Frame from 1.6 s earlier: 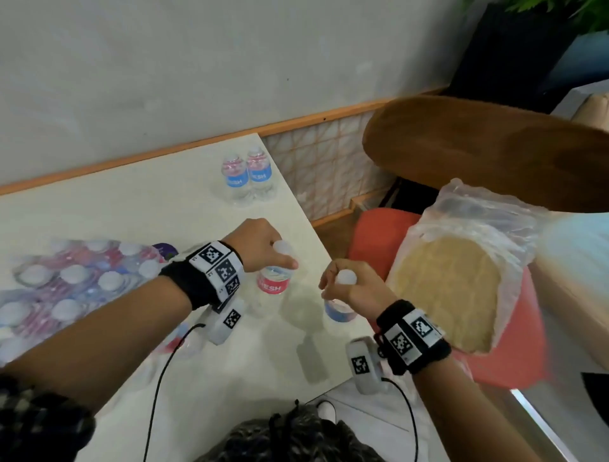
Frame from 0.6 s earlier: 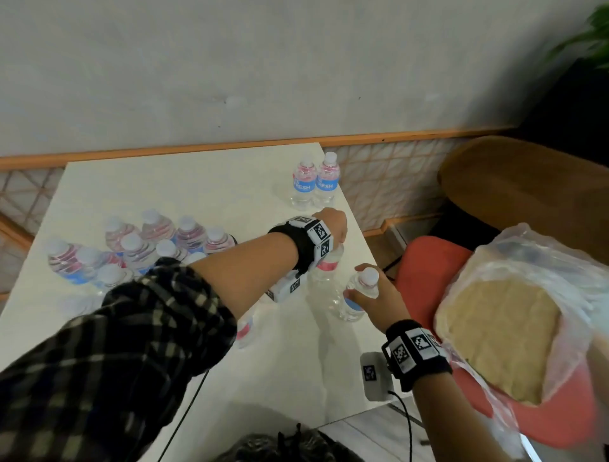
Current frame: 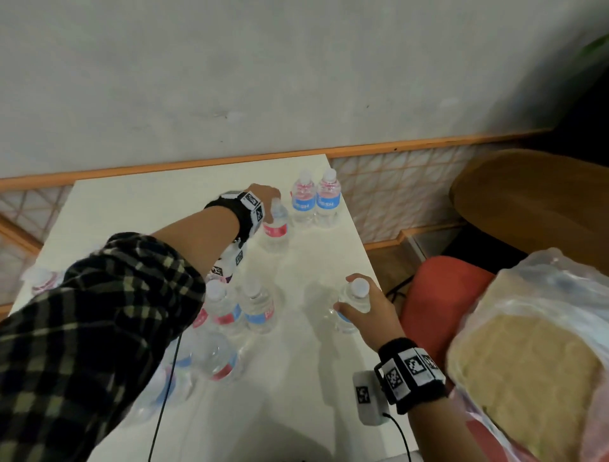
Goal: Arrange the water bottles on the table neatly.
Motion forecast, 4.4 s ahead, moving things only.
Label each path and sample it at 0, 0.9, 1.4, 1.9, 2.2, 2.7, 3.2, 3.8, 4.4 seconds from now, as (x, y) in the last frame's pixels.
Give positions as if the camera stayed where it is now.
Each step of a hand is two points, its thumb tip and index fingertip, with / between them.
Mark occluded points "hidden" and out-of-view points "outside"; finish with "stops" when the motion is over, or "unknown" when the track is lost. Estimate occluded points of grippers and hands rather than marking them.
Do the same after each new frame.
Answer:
small clear water bottle: (276, 226) (275, 203) stops
small clear water bottle: (351, 306) (349, 302) (349, 302) (349, 303) (348, 301) (329, 280) (282, 261) (267, 246) (253, 213)
small clear water bottle: (257, 305) (257, 305) (257, 305) (257, 305) (257, 305) (257, 305) (257, 305) (285, 294) (334, 277)
left hand: (277, 218)/(268, 210) (284, 190)/(274, 188) (283, 189)/(283, 178) (283, 188)/(282, 178) (283, 193)/(283, 161) (336, 276)/(345, 261) (289, 245)/(279, 236) (271, 235)/(266, 223) (242, 198)/(247, 194)
right hand: (336, 306)/(346, 282) (334, 302)/(345, 279) (335, 303)/(345, 279) (335, 303)/(345, 279) (333, 301)/(343, 279) (317, 286)/(342, 264) (268, 307)/(276, 278) (274, 289)/(281, 268) (324, 270)/(334, 253)

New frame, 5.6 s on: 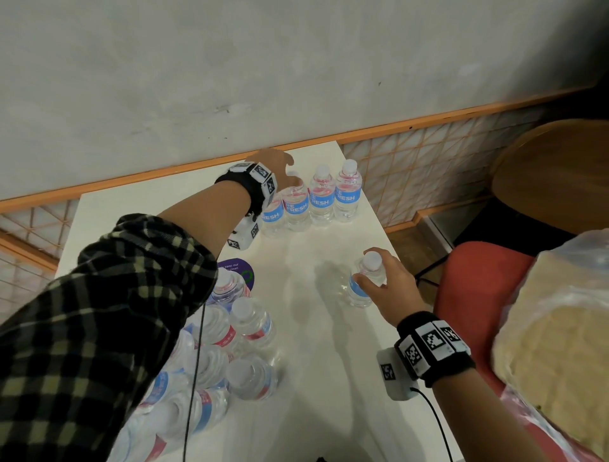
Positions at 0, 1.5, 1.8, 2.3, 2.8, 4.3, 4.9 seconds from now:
small clear water bottle: (252, 322) (252, 322) (252, 322) (259, 328) (280, 265) (275, 240) (274, 252)
left hand: (302, 179)/(289, 160) (258, 193)/(262, 165) (296, 246)/(284, 235) (255, 312)/(260, 294) (269, 231)/(283, 235) (275, 211)/(268, 201) (237, 224)/(238, 205)

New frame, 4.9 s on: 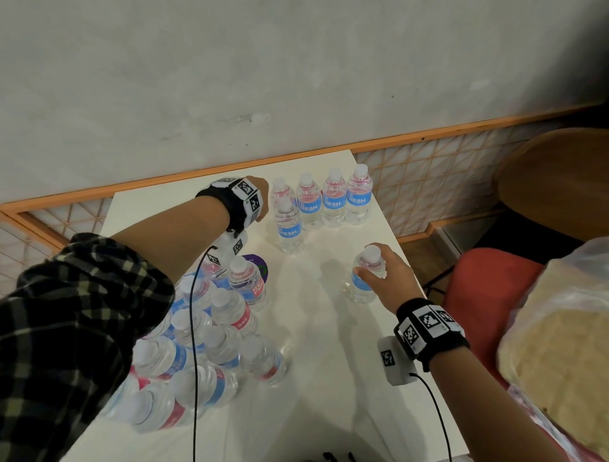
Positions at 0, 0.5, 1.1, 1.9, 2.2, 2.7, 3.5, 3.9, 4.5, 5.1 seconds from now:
small clear water bottle: (366, 273) (354, 273) (354, 273) (354, 269) (344, 245) (315, 226) stops
small clear water bottle: (263, 359) (263, 359) (313, 314) (376, 298) (378, 293) stops
left hand: (255, 219)/(257, 203) (306, 357)/(301, 323) (326, 305)/(317, 292) (358, 252)/(362, 244) (341, 221)/(324, 219) (320, 209)/(313, 193) (285, 221)/(292, 184) (287, 208)/(280, 202) (314, 199)/(310, 192) (312, 201)/(312, 183)
right hand: (356, 267)/(365, 249) (347, 270)/(356, 247) (355, 294)/(372, 268) (367, 301)/(374, 280) (370, 298)/(375, 277) stops

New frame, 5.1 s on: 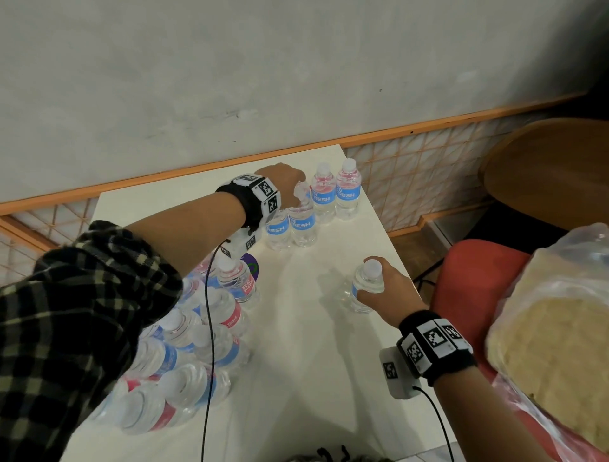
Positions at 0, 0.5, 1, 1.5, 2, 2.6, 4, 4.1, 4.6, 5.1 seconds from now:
small clear water bottle: (366, 285) (356, 280) (356, 280) (359, 275) (363, 264) (334, 244) (329, 215) stops
small clear water bottle: (235, 279) (235, 279) (255, 291) (333, 300) (336, 300) (387, 287) (386, 270) (385, 266) (371, 231) (364, 222)
left hand: (300, 197)/(299, 179) (259, 255)/(238, 243) (263, 270)/(253, 263) (341, 277)/(333, 264) (358, 248)/(370, 225) (340, 225)/(339, 216) (336, 197)/(329, 190) (337, 199)/(329, 190) (319, 208)/(331, 174) (311, 218)/(321, 178)
right hand: (357, 291)/(361, 269) (350, 285)/(354, 259) (348, 284)/(355, 254) (352, 289)/(369, 257) (322, 299)/(331, 269) (383, 273)/(390, 261) (381, 259)/(390, 247) (380, 255)/(388, 243) (374, 258)/(395, 240) (350, 245)/(373, 235)

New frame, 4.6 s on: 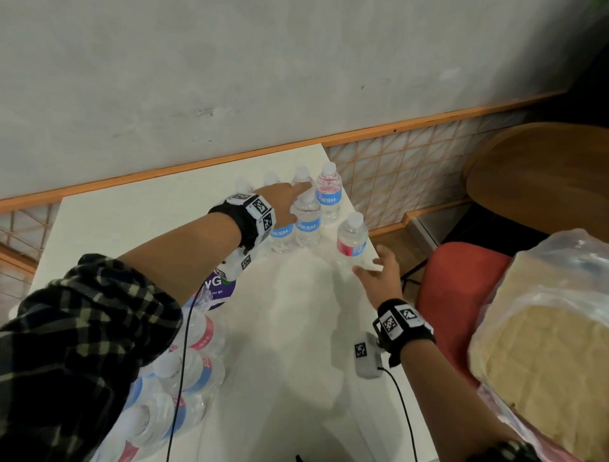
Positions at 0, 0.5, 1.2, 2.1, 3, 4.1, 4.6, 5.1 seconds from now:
small clear water bottle: (351, 242) (344, 232) (335, 218) (334, 212) stops
small clear water bottle: (195, 371) (195, 371) (195, 371) (195, 371) (195, 371) (271, 335) (362, 284) (352, 260)
small clear water bottle: (160, 418) (160, 418) (160, 418) (160, 418) (160, 418) (219, 386) (314, 284) (320, 264)
left hand: (297, 216)/(309, 180) (289, 226)/(299, 183) (289, 229)/(298, 184) (288, 229)/(298, 183) (239, 313)/(248, 284) (209, 382)/(215, 371) (316, 274)/(313, 258) (327, 262)/(324, 241)
right hand: (355, 267)/(377, 247) (331, 252)/(355, 242) (328, 242)/(347, 228) (323, 236)/(346, 227) (295, 337)/(307, 316) (252, 357)/(278, 328) (353, 302)/(375, 274) (340, 283)/(361, 259)

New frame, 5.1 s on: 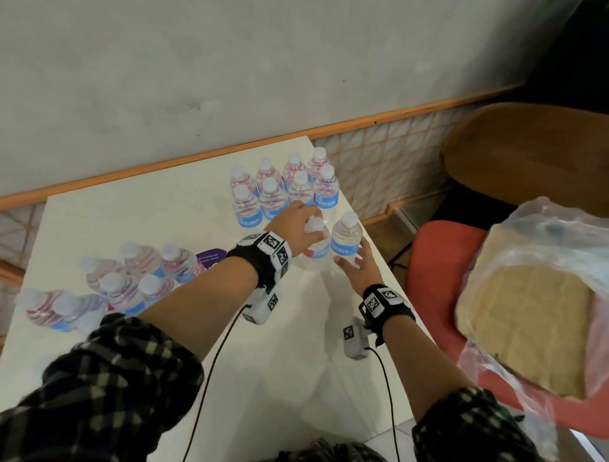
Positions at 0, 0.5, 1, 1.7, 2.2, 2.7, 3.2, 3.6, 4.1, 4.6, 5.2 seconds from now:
small clear water bottle: (345, 238) (334, 241) (331, 238) (309, 235) (283, 232) (281, 230) stops
small clear water bottle: (316, 241) (255, 245) (253, 245) (253, 242) (251, 238) stops
small clear water bottle: (204, 310) (204, 310) (204, 310) (204, 310) (204, 310) (204, 310) (204, 310) (204, 310) (204, 310) (204, 312) (268, 323)
left hand: (324, 236)/(320, 218) (255, 233)/(259, 220) (249, 231)/(249, 212) (253, 223)/(247, 210) (250, 220)/(244, 213) (250, 219)/(246, 210) (250, 220)/(243, 211) (251, 220)/(247, 203) (209, 220)/(218, 202) (191, 317)/(197, 289) (216, 337)/(217, 313)
right hand: (336, 259)/(354, 236) (326, 260)/(342, 242) (327, 260)/(343, 244) (305, 257)/(320, 238) (283, 253)/(298, 235) (280, 251)/(296, 234) (275, 250)/(296, 239) (272, 249)/(294, 237) (279, 260)/(297, 245) (265, 301)/(274, 291) (240, 354)/(266, 317)

